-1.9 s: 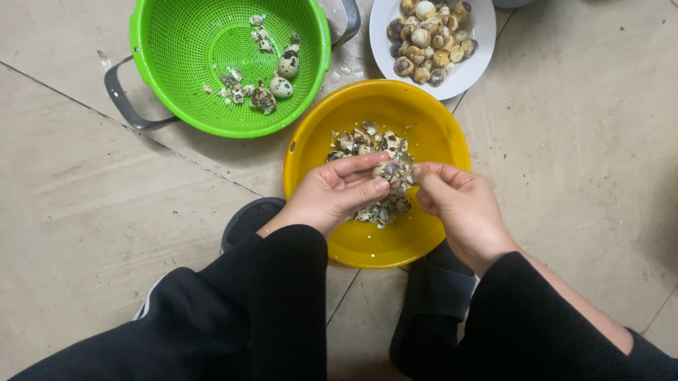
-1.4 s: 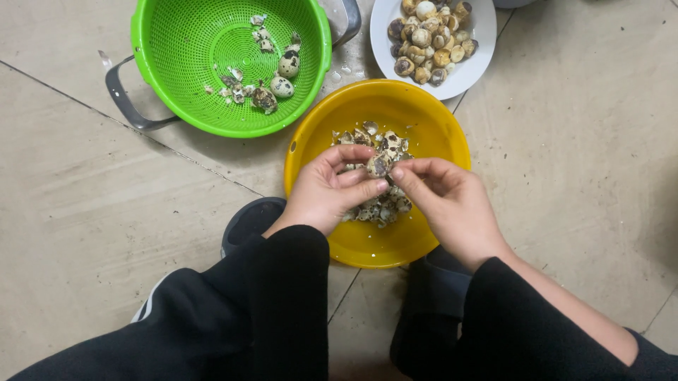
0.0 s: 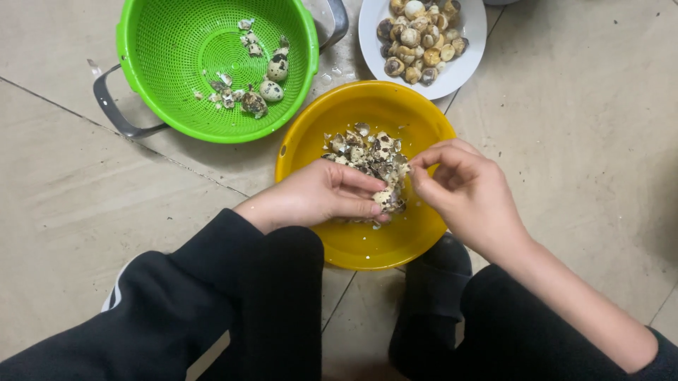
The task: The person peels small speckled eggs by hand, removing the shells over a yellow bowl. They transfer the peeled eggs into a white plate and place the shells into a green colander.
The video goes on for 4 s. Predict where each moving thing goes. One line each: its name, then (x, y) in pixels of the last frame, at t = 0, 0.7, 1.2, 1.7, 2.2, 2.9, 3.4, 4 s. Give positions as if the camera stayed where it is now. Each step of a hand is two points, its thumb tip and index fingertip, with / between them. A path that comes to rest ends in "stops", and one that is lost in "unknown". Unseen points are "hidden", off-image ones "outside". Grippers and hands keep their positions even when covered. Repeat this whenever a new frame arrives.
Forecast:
small speckled quail egg: (388, 198) (384, 131) (404, 68) (399, 24) hidden hidden hidden hidden
small speckled quail egg: (278, 68) (278, 68) (278, 68) (278, 68) (278, 68) (278, 66) (408, 180) (500, 146)
left hand: (378, 219)/(388, 195) (383, 144)/(384, 120) (398, 72)/(403, 74) outside/(405, 1) (434, 168)/(421, 165) (285, 77)/(276, 60) (392, 171)/(397, 169) (357, 161)/(364, 149)
right hand: (415, 171)/(411, 168) (413, 222)/(405, 216) (459, 180)/(458, 179) (415, 215)/(412, 220) (422, 197)/(412, 179) (387, 198)/(394, 202) (401, 194)/(407, 168) (496, 151)/(505, 135)

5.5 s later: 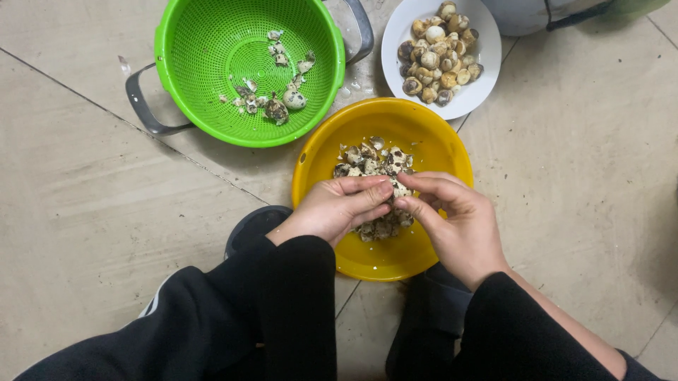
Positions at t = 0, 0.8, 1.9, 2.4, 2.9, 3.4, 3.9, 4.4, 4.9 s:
small speckled quail egg: (399, 190) (398, 191) (398, 179) (385, 172) (394, 181) (391, 176) (398, 192) (402, 198) (465, 23)
left hand: (391, 185)/(391, 180) (403, 203)/(399, 171) (393, 192)/(387, 166) (388, 191)/(379, 156) (396, 197)/(389, 165) (393, 192)/(384, 161) (393, 199)/(398, 173) (393, 197)/(398, 184) (446, 22)/(449, 14)
right hand: (395, 201)/(400, 176) (414, 191)/(409, 179) (424, 181)/(413, 180) (402, 200)/(407, 181) (403, 192)/(408, 177) (392, 200)/(392, 193) (422, 168)/(423, 147) (414, 177)/(405, 170) (403, 237)/(390, 231)

